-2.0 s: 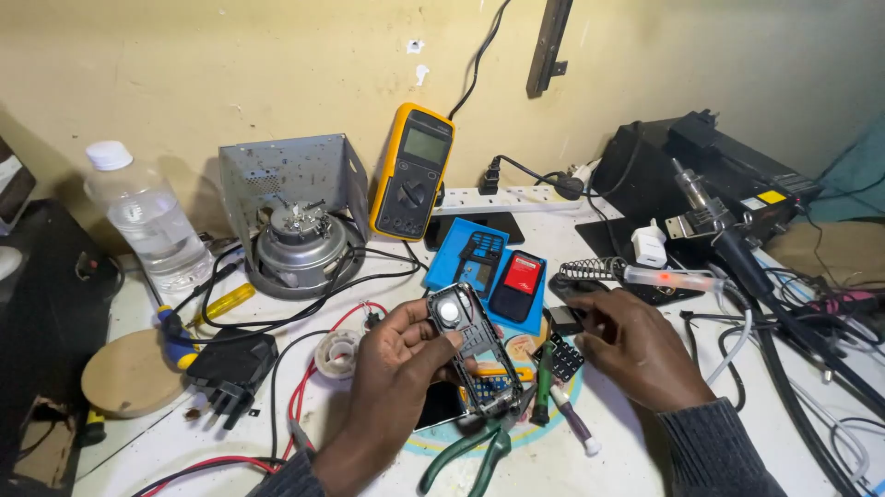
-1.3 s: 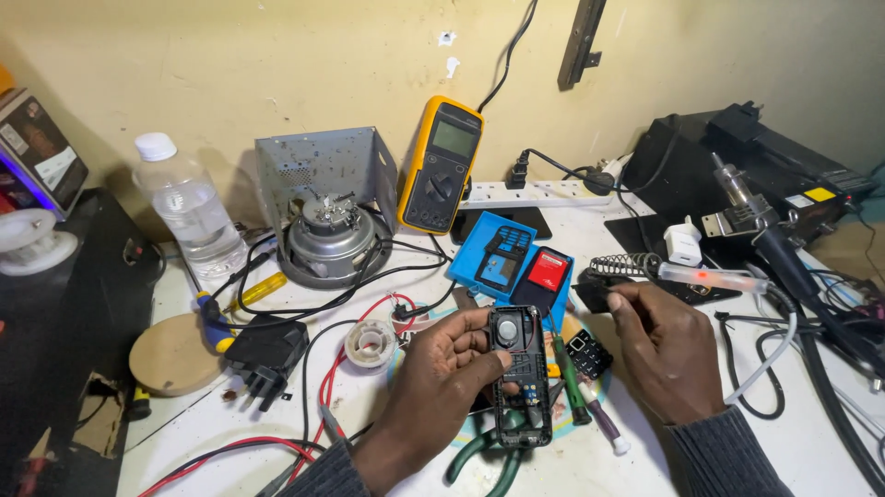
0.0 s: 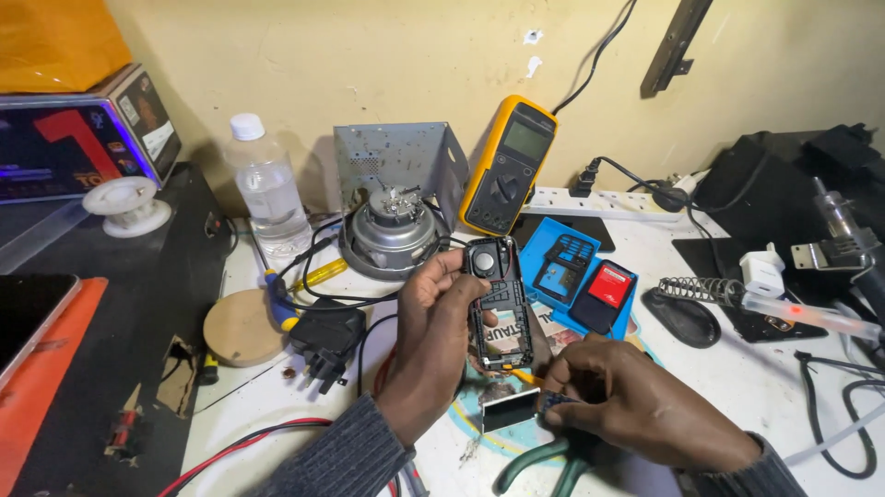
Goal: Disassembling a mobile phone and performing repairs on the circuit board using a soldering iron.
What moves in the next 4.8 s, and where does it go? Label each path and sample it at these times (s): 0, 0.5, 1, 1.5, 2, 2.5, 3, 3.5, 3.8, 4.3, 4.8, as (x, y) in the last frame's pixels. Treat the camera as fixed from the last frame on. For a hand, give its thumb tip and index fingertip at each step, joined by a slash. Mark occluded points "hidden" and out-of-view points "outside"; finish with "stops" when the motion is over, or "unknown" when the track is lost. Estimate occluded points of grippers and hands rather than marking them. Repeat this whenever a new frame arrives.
black phone housing frame with speaker: (496, 304) (521, 325) (554, 364) (568, 370) (606, 396) (542, 337) (549, 346) (551, 347) (552, 349) (554, 347) (556, 338)
phone circuit board with LCD screen: (536, 406) (601, 348) (610, 315) (597, 326) (607, 324) (617, 319) (578, 336) (583, 339) (586, 340) (578, 348) (569, 358)
left hand: (477, 280)/(485, 264) (503, 300)/(502, 294) (542, 335)/(551, 327) (561, 350)/(559, 335) (586, 391)/(611, 369) (527, 319)/(516, 309) (544, 335)/(539, 311) (549, 336)/(539, 308) (544, 338)/(545, 309) (550, 342)/(548, 308) (563, 338)/(557, 313)
right hand: (540, 418)/(551, 410) (602, 352)/(598, 338) (624, 324)/(624, 316) (606, 320)/(590, 325) (658, 282)/(618, 310) (630, 309)/(631, 314) (591, 332)/(592, 323) (601, 336)/(602, 329) (603, 334)/(604, 325) (593, 345)/(594, 335) (577, 360)/(588, 348)

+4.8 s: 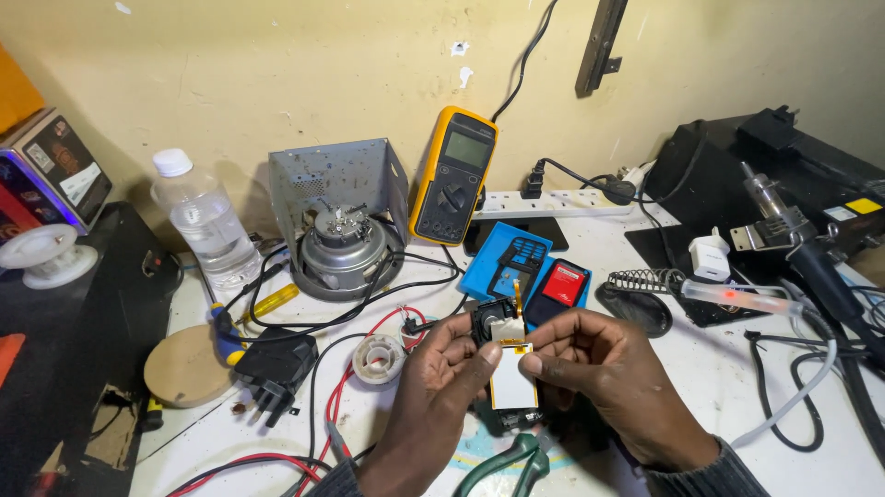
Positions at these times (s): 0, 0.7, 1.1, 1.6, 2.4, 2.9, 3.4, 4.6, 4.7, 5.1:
black phone housing frame with speaker: (495, 345) (501, 361) (497, 361) (503, 377) (495, 383) stops
phone circuit board with LCD screen: (512, 363) (532, 387) (526, 391) (534, 410) (533, 415) (539, 421) hidden hidden hidden hidden
left hand: (497, 345)/(498, 319) (485, 344)/(496, 330) (511, 369)/(503, 339) (520, 384)/(507, 344) (503, 371)/(501, 336) (514, 386)/(515, 352) (513, 386)/(504, 344) (510, 390)/(507, 351) stops
right hand: (519, 364)/(530, 351) (547, 373)/(556, 368) (534, 372)/(543, 373) (516, 348)/(515, 325) (514, 349)/(527, 343) (511, 355)/(513, 340) (508, 360)/(508, 356) (517, 363)/(514, 352) (516, 361)/(516, 357) (516, 360)/(519, 358)

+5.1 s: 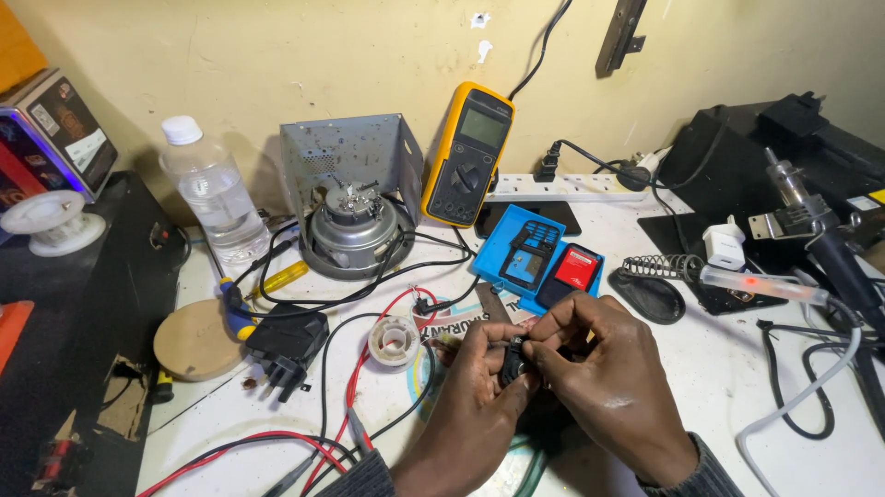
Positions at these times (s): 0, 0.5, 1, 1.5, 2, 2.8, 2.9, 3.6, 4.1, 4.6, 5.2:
phone circuit board with LCD screen: hidden hidden hidden (549, 364) (528, 414) (526, 421) stops
green-handled screwdriver: hidden hidden hidden (620, 404) (628, 359) (644, 276) (648, 279) (593, 380) (588, 381) stops
left hand: (528, 379)/(527, 334) (531, 381)/(530, 339) (534, 376)/(528, 341) (498, 337)/(491, 316) (508, 344)/(510, 329) (514, 343)/(517, 340) (510, 341)/(514, 336) (497, 341)/(507, 337) stops
right hand: (533, 346)/(536, 343) (534, 346)/(538, 345) (519, 342)/(535, 340) (609, 301)/(612, 300) (581, 345)/(609, 369) (612, 304)/(594, 281) (605, 302)/(584, 286) (532, 365)/(544, 355) (529, 366)/(535, 349) (528, 366)/(534, 348) (530, 366)/(536, 355)

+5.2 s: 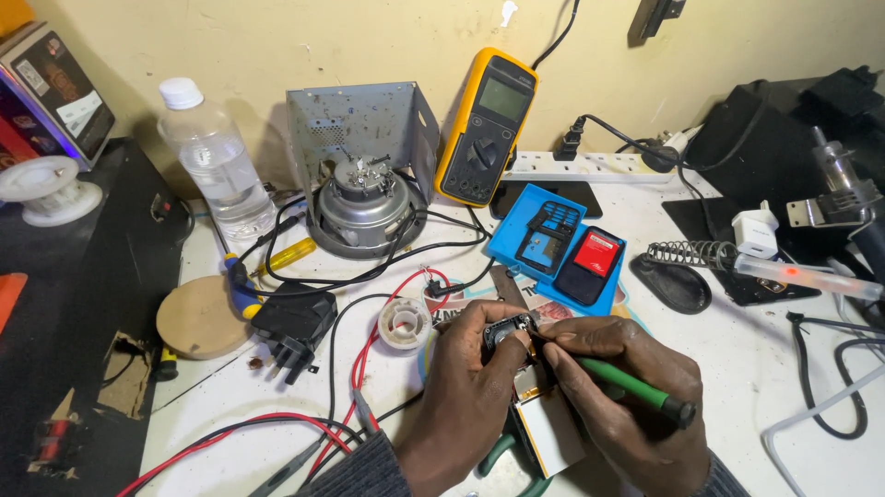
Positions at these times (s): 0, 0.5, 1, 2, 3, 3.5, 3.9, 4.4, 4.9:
black phone housing frame with speaker: (519, 359) (522, 361) (529, 365) (536, 360) (560, 354) (562, 357) (567, 366) (565, 379) (563, 380)
phone circuit board with LCD screen: (542, 411) (544, 409) (544, 404) (549, 400) (568, 400) (569, 407) (570, 415) stops
green-handled screwdriver: (622, 381) (637, 374) (698, 289) (659, 309) stops
small black phone speaker cover with grey patch: (585, 366) (585, 366) (585, 366) (595, 371) (628, 287) (585, 316) (621, 301) (580, 347) (574, 350)
left hand: (518, 331)/(525, 323) (518, 332)/(530, 321) (530, 327)/(532, 310) (521, 350)/(536, 300) (549, 366)/(565, 306) (553, 370)/(570, 305) (558, 374)/(574, 309) (559, 382)/(576, 315) (560, 381)/(573, 319)
right hand: (552, 355)/(559, 344) (560, 350)/(568, 340) (683, 328)/(692, 313) (592, 385)/(574, 358) (629, 297)/(626, 251) (612, 318)/(602, 291) (627, 321)/(629, 271) (595, 336)/(594, 324) (581, 336)/(577, 325)

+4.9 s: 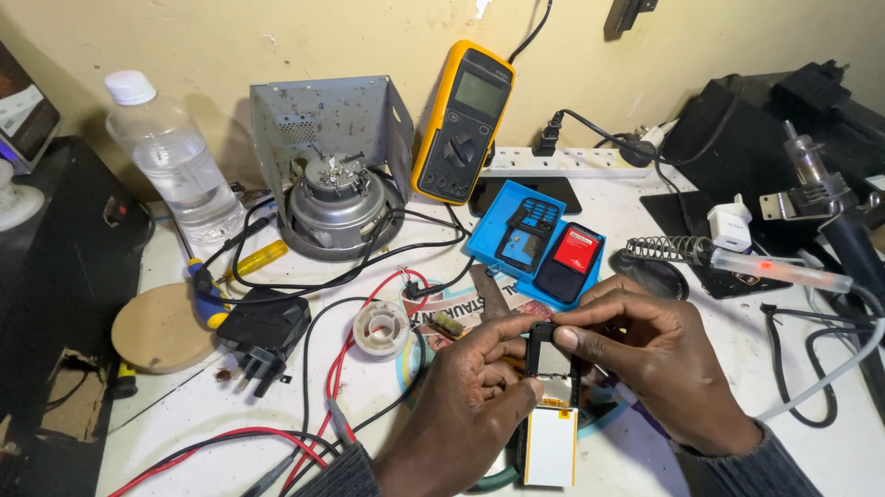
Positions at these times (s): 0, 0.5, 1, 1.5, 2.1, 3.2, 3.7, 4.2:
phone circuit board with LCD screen: (550, 427) (548, 421) (543, 437) (543, 426) (549, 422) (543, 415) (539, 409) (535, 404)
small black phone speaker cover with grey patch: (553, 352) (550, 350) (547, 366) (538, 354) (540, 350) (529, 344) (526, 341) (525, 337)
left hand: (539, 385)/(552, 321) (538, 373)/(546, 315) (533, 347)/(535, 349) (522, 335)/(523, 339) (529, 350)/(532, 340) (541, 363)/(520, 323) (526, 340)/(518, 314) (517, 330)/(517, 318)
right hand: (560, 338)/(555, 326) (554, 336)/(546, 323) (546, 351)/(546, 338) (541, 332)/(550, 357) (546, 327)/(558, 358) (558, 359)/(577, 328) (570, 453)/(552, 385) (556, 476)/(539, 412)

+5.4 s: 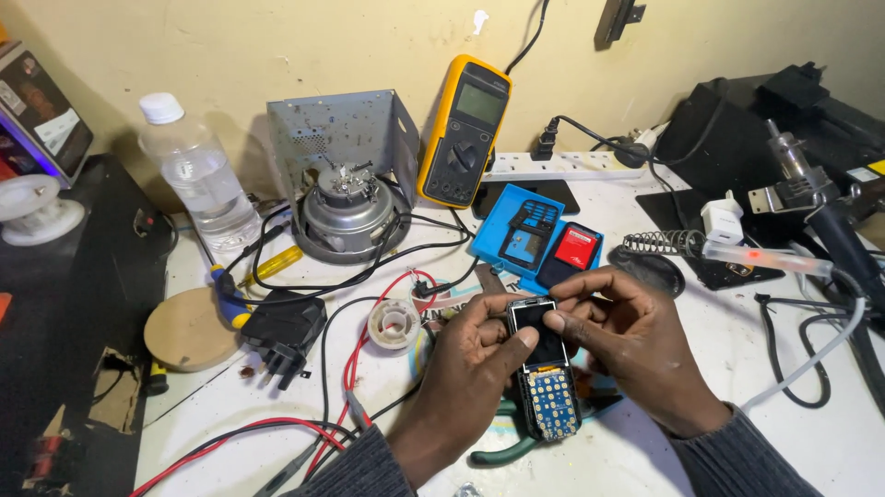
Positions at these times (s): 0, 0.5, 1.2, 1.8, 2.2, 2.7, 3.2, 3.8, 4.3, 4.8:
black phone housing frame with speaker: (542, 370) (515, 329) (555, 337) (554, 340) (551, 347) (550, 356) (563, 371) (561, 317) (549, 317) (540, 300)
phone circuit board with LCD screen: (543, 369) (518, 319) (555, 325) (554, 329) (551, 339) (554, 347) (558, 358) (528, 338) (520, 336) (505, 321)
left hand: (533, 331)/(534, 299) (486, 301)/(465, 286) (563, 371)/(545, 305) (557, 358)/(550, 309) (565, 379)/(554, 322) (556, 348)/(545, 335) (555, 339)/(556, 334) (521, 317)/(518, 328) (511, 312)/(514, 322) (490, 300)/(495, 312)
right hand: (550, 319)/(556, 297) (543, 387)/(548, 309) (608, 326)/(596, 279) (611, 329)/(596, 283) (611, 330)/(596, 287) (602, 334)/(597, 296) (580, 325)/(589, 292) (564, 357)/(550, 327) (560, 357)/(540, 347) (561, 341)/(549, 348)

